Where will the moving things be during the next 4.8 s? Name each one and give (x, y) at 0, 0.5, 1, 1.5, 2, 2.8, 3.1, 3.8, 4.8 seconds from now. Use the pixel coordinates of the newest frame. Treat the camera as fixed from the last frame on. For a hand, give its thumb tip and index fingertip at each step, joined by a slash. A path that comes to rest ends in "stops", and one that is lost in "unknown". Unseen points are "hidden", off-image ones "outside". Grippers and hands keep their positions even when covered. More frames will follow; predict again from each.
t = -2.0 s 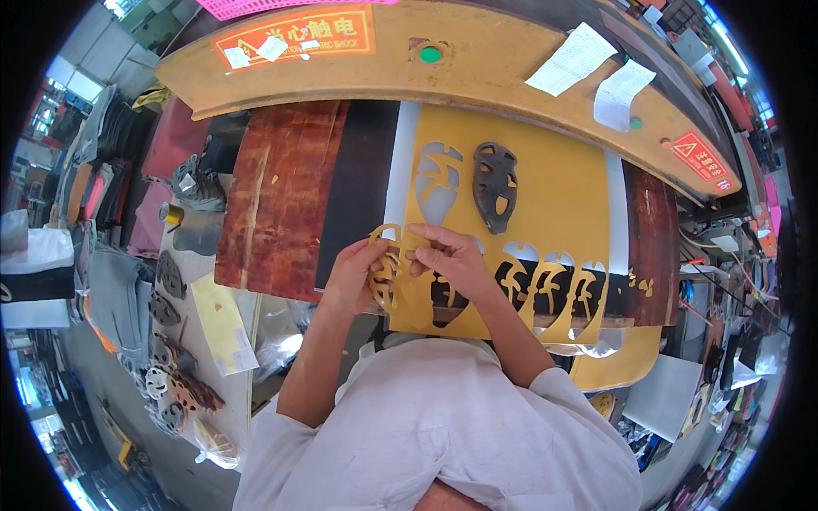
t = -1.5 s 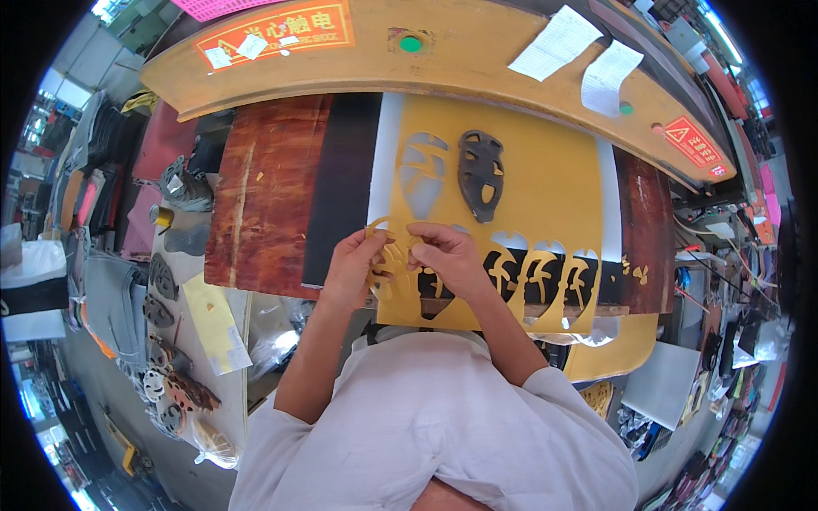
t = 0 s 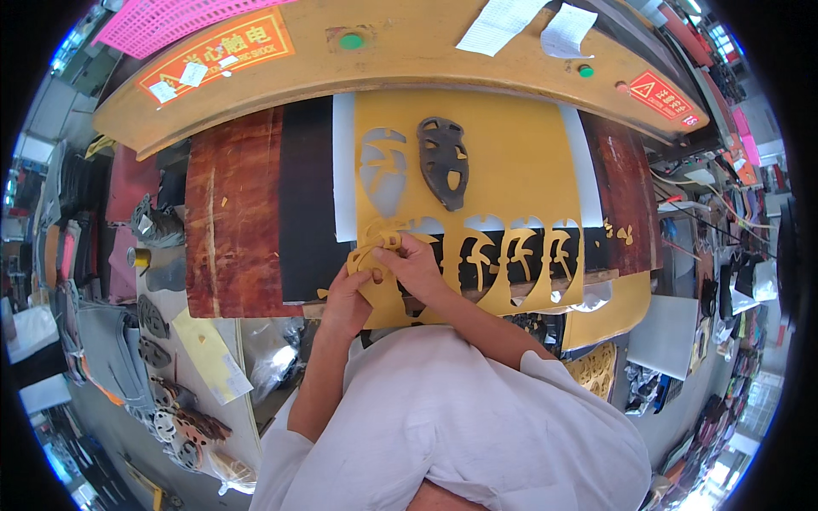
dark metal cutting die: (444, 162) (440, 157) (440, 153) (436, 159) (429, 104) (429, 104) (429, 104) (468, 177) (491, 197)
bunch of yellow cut-out pieces: (374, 252) (327, 160) (339, 174) (327, 259) (313, 170) (302, 142) (318, 146) (394, 183) (259, 285)
yellow sheet with cut-out holes: (469, 204) (469, 204) (469, 204) (469, 204) (460, 162) (457, 146) (456, 150) (468, 215) (468, 215)
red-brown sliding press table with cutting mats: (422, 207) (422, 207) (422, 207) (422, 207) (448, 167) (431, 147) (430, 147) (433, 214) (433, 214)
left hand: (369, 268)/(375, 249) (339, 201)/(335, 174) (360, 194)/(353, 180) (330, 287)/(318, 268) (307, 200)/(299, 190) (302, 158)/(294, 151) (307, 172)/(304, 165) (403, 205)/(405, 204) (274, 302)/(268, 295)
right hand: (379, 251)/(376, 245) (430, 176)/(444, 148) (426, 185)/(435, 157) (422, 193)/(430, 169) (557, 120)/(561, 119) (493, 151)/(499, 159) (504, 171)/(512, 177) (464, 182)/(464, 156) (503, 195)/(488, 178)

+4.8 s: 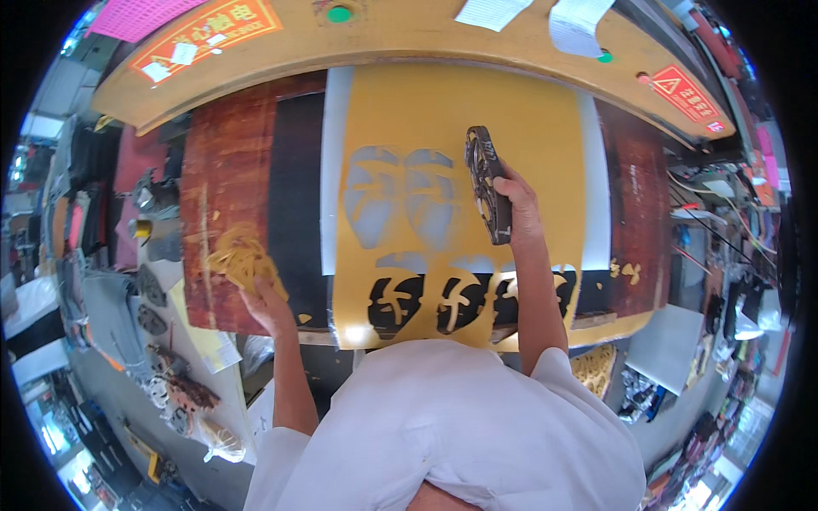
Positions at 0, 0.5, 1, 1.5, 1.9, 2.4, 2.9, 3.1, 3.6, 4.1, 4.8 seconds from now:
dark metal cutting die: (487, 184) (490, 169) (478, 106) (478, 98) (477, 92) (476, 85) (481, 139) (520, 166) (535, 183) (552, 174) (555, 182)
bunch of yellow cut-out pieces: (245, 261) (301, 265) (300, 175) (288, 109) (292, 107) (274, 144) (447, 124) (446, 165) (517, 159) (236, 262) (293, 263)
yellow sheet with cut-out holes: (460, 211) (460, 211) (455, 157) (450, 119) (453, 118) (457, 139) (468, 199) stops
red-brown sliding press table with cutting mats: (427, 208) (427, 208) (440, 156) (441, 120) (444, 117) (450, 140) (460, 200) stops
left hand: (258, 278)/(254, 271) (314, 301)/(306, 285) (305, 211)/(295, 197) (295, 127)/(288, 122) (296, 121)/(287, 115) (278, 166)/(271, 159) (458, 162)/(450, 152) (458, 193)/(451, 183) (520, 201)/(515, 171) (258, 276)/(252, 272) (311, 290)/(300, 289)
right hand: (498, 183)/(486, 162) (476, 203)/(481, 179) (492, 111)/(497, 99) (562, 80)/(565, 82) (499, 132)/(507, 136) (507, 183)/(517, 183) (468, 166)/(479, 139) (522, 172)/(521, 154) (552, 185)/(533, 171) (567, 182)/(556, 170) (556, 214)/(555, 194)

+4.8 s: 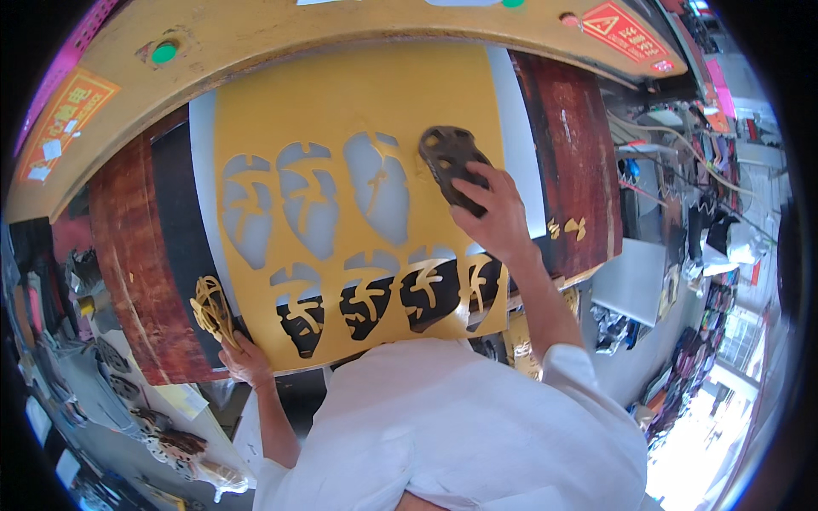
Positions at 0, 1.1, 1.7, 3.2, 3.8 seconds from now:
dark metal cutting die: (456, 169) (486, 147) (486, 150) hidden (427, 55)
bunch of yellow cut-out pieces: (213, 310) (215, 307) (214, 305) (158, 163) (161, 162)
yellow sheet with cut-out holes: (364, 207) (364, 207) (364, 207) (330, 126) (332, 127)
red-brown sliding press table with cutting mats: (360, 208) (360, 208) (360, 208) (342, 124) (344, 124)
left hand: (237, 333)/(228, 332) (238, 330)/(228, 327) (239, 329)/(229, 326) (170, 182)/(164, 184) (172, 186)/(165, 187)
right hand: (461, 206)/(457, 183) (486, 182)/(486, 160) (485, 192)/(496, 165) (453, 93)/(457, 87) (432, 135)/(439, 138)

